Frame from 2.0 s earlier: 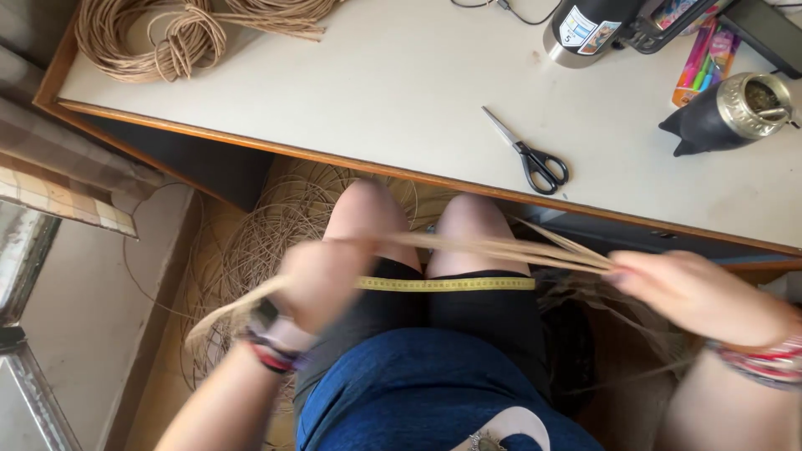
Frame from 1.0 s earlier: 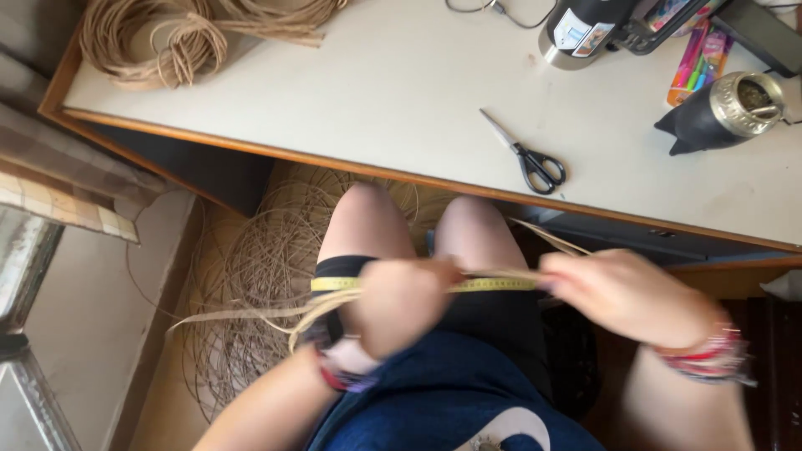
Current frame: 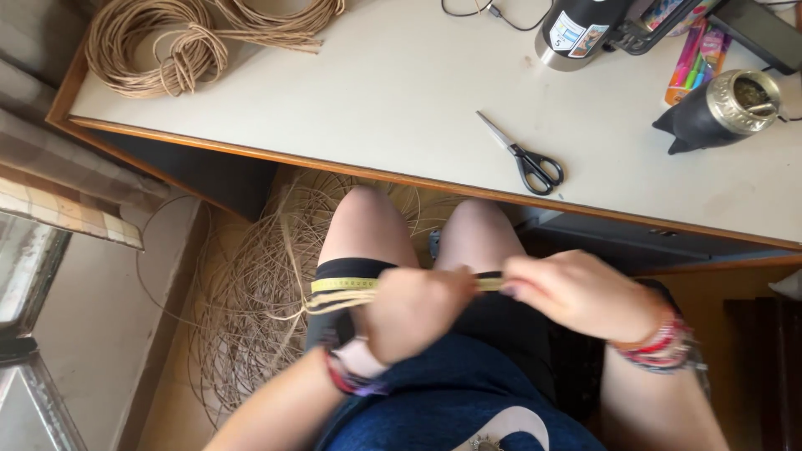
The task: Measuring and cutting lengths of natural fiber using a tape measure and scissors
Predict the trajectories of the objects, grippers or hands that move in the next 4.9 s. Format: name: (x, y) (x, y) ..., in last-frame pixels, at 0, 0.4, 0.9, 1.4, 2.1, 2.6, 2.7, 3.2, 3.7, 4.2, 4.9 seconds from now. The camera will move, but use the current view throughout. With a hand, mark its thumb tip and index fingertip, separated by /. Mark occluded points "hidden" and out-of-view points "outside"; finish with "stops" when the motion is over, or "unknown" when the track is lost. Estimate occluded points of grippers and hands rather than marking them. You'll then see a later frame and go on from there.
black-handled scissors: (523, 157) (523, 157) (523, 157) (523, 157) (523, 157) (519, 188) (530, 191) (488, 266) (515, 239) (542, 127) (542, 127)
yellow tape measure: (357, 284) (357, 284) (357, 284) (357, 284) (357, 284) (357, 284) (357, 284) (357, 284) (357, 284) (400, 292) (381, 293)
folded length of natural fiber: (357, 296) (305, 291) (442, 269) (442, 268) (364, 303) (421, 229) (413, 225) (441, 259) (445, 238) (400, 231) hidden
long strand of natural fiber: hidden hidden hidden hidden hidden hidden hidden hidden (487, 240) (449, 248) (401, 258)
left hand: (458, 286)/(448, 290) (455, 295)/(433, 265) (438, 273)/(425, 253) (404, 286)/(403, 274) (481, 279)/(475, 278) (413, 246)/(418, 263) (405, 242)/(411, 260) (431, 271)/(431, 290) (439, 258)/(438, 284) (397, 257)/(401, 280) (387, 294)/(383, 287)
right hand: (517, 286)/(508, 282) (513, 285)/(522, 287) (517, 284)/(532, 289) (519, 279)/(499, 266) (515, 257)/(493, 243) (541, 215)/(538, 178) (547, 226)/(539, 198) (488, 298)/(484, 303) (506, 262)/(509, 250) (474, 263)/(465, 273) (435, 275)/(430, 279)

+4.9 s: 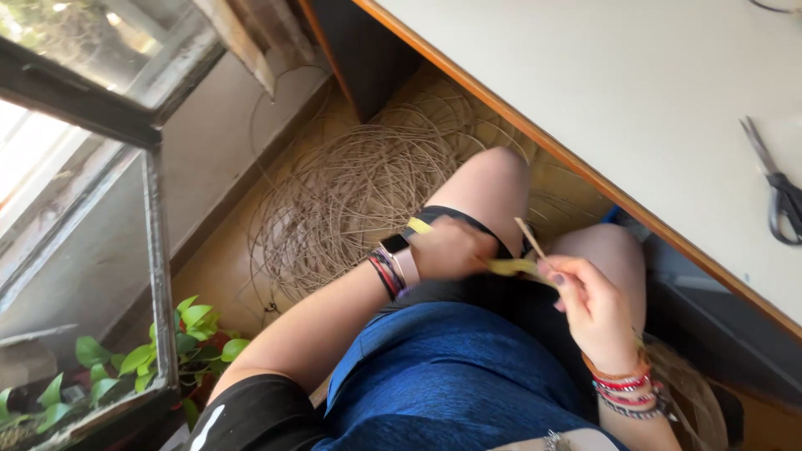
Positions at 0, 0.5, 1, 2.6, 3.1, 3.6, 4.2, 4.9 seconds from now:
yellow tape measure: (504, 266) (606, 319) (616, 302) (604, 298) (602, 300) (525, 277) (601, 323) (644, 355)
long strand of natural fiber: (531, 241) (652, 319) (561, 288) (565, 304) (564, 292) (467, 273) (571, 306) (481, 277)
left hand: (486, 263)/(485, 254) (496, 239)/(492, 256) (531, 269)/(540, 256) (559, 225)/(555, 229) (456, 212)/(453, 229) (589, 334)/(584, 329) (469, 235)/(471, 239) (598, 333)/(585, 333)
right hand: (560, 277)/(549, 276) (675, 345)/(665, 346) (598, 317)/(581, 320) (592, 327)/(581, 341) (679, 382)/(660, 390) (609, 354)/(588, 349) (689, 394)/(672, 391) (670, 376)/(654, 368)

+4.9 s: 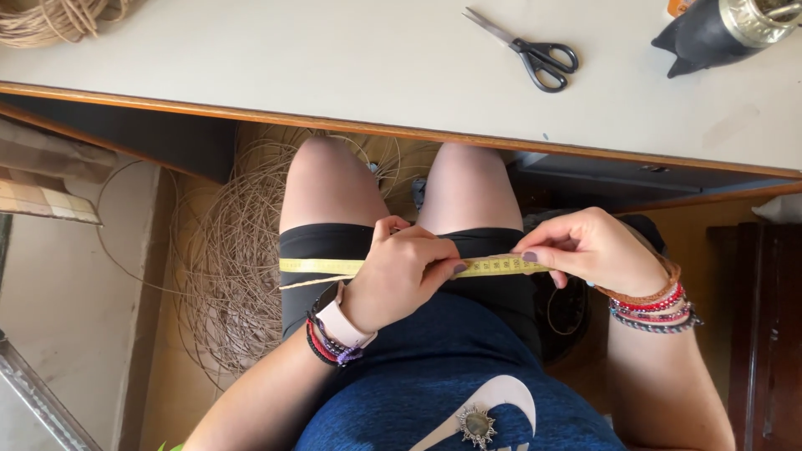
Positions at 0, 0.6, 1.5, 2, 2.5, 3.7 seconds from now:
yellow tape measure: (476, 266) (378, 258) (329, 273) stops
long strand of natural fiber: (338, 279) (371, 263) (408, 195) (350, 251) (333, 283) (339, 227)
left hand: (457, 261)/(449, 268) (500, 258)/(503, 244) (281, 148)/(282, 151) (458, 264)/(460, 244) (458, 288)/(464, 212) (466, 268)/(467, 215)
right hand: (532, 256)/(521, 257) (523, 253)/(517, 248) (515, 236)/(501, 243) (503, 255)/(500, 264) (483, 258)/(475, 260) (485, 244)/(483, 252)

